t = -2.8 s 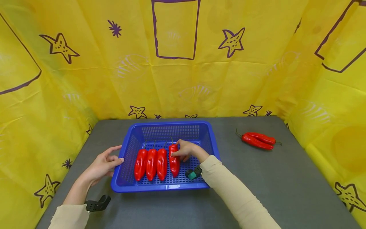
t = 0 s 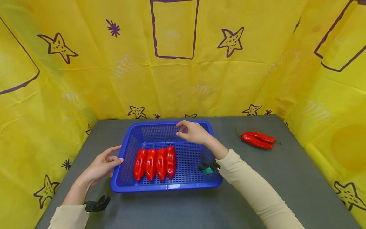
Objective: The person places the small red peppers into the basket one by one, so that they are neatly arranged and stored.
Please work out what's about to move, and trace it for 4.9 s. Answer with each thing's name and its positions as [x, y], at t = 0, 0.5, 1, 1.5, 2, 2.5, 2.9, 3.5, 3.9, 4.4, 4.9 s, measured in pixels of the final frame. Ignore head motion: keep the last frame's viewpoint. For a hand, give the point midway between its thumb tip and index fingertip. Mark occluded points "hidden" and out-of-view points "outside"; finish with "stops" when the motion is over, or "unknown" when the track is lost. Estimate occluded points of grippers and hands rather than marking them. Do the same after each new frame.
right hand: [174, 132] [192, 121] [215, 120] [233, 123] [249, 127] [253, 132] [253, 135] [251, 137] [251, 139] [249, 141] [249, 141]

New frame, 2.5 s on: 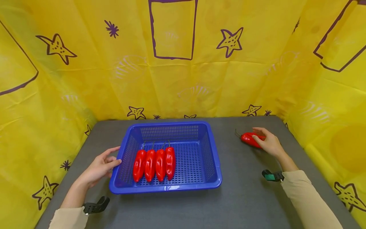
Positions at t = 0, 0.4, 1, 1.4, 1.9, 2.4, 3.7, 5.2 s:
red pepper: [253, 141] [253, 141] [253, 141] [253, 143] [252, 144] [252, 145] [249, 139] [218, 130]
right hand: [253, 133] [252, 135] [251, 138] [250, 140] [249, 142] [248, 142] [244, 133] [214, 120]

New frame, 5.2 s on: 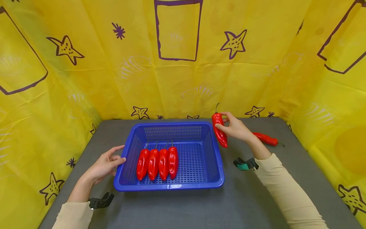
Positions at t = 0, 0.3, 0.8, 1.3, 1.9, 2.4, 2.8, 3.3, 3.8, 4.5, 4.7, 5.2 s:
red pepper: [220, 130] [213, 131] [202, 134] [193, 140] [187, 148] [184, 154] [184, 156] [184, 159] stops
right hand: [216, 120] [209, 120] [196, 124] [188, 131] [182, 139] [181, 145] [181, 148] [180, 151] [180, 154] [181, 151] [181, 147] [183, 133]

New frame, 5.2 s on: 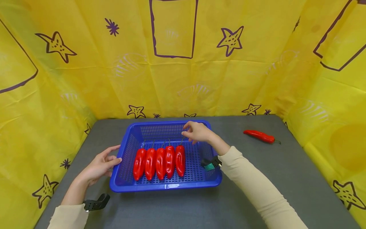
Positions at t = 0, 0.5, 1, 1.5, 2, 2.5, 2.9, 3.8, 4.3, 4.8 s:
right hand: [181, 132] [197, 116] [217, 111] [233, 116] [251, 123] [266, 132] [272, 138] [274, 138] [273, 137] [271, 137]

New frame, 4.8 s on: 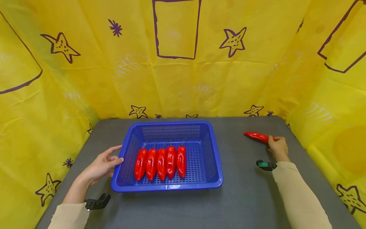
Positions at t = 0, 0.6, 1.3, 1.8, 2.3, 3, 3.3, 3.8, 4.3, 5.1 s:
red pepper: [260, 137] [259, 141] [258, 144] [257, 144] [257, 144] [256, 140] [252, 137] [243, 134] [235, 133] [213, 133]
right hand: [273, 139] [269, 137] [268, 134] [265, 137] [262, 138] [259, 132] [255, 129] [245, 125] [235, 122] [211, 123]

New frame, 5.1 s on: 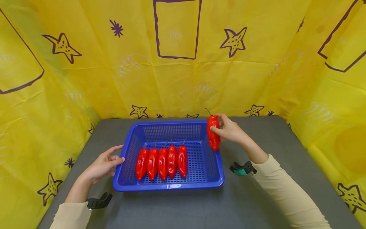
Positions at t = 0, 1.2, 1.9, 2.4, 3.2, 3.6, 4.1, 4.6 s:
red pepper: [214, 133] [193, 148] [192, 156] [192, 159] stops
right hand: [211, 122] [190, 138] [188, 146] [189, 149] [189, 150] [189, 153] [189, 149] [191, 140]

